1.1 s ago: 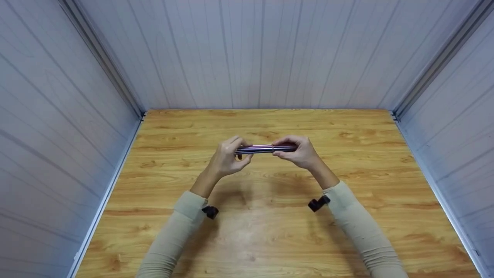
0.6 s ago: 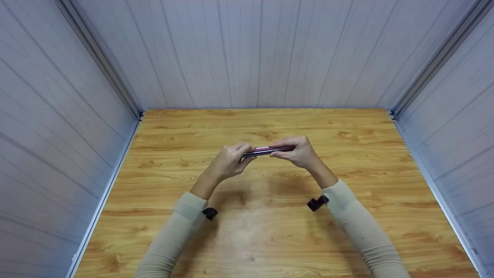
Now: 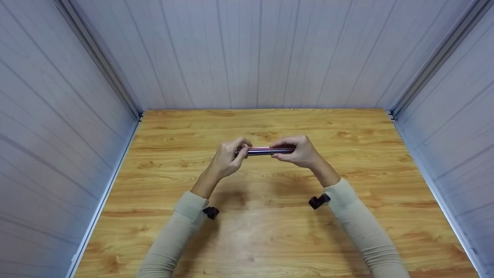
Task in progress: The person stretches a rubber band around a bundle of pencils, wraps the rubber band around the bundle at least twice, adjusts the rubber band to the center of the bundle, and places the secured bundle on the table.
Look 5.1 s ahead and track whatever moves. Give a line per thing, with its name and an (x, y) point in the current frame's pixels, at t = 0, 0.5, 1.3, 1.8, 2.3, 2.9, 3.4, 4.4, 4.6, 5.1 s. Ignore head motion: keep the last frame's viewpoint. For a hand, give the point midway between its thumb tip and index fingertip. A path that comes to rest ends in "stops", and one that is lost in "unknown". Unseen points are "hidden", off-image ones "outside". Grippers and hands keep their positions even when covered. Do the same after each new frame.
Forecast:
bundle of striped pencils: (266, 151) (265, 153) (263, 154) (263, 152) (263, 153) (264, 149) (264, 149) (264, 136) (264, 135) (263, 147)
left hand: (248, 145) (252, 149) (251, 149) (248, 149) (250, 150) (246, 148) (247, 150) (245, 136) (246, 135) (242, 146)
right hand: (269, 150) (267, 152) (264, 154) (265, 151) (264, 151) (274, 148) (278, 145) (280, 134) (279, 133) (277, 145)

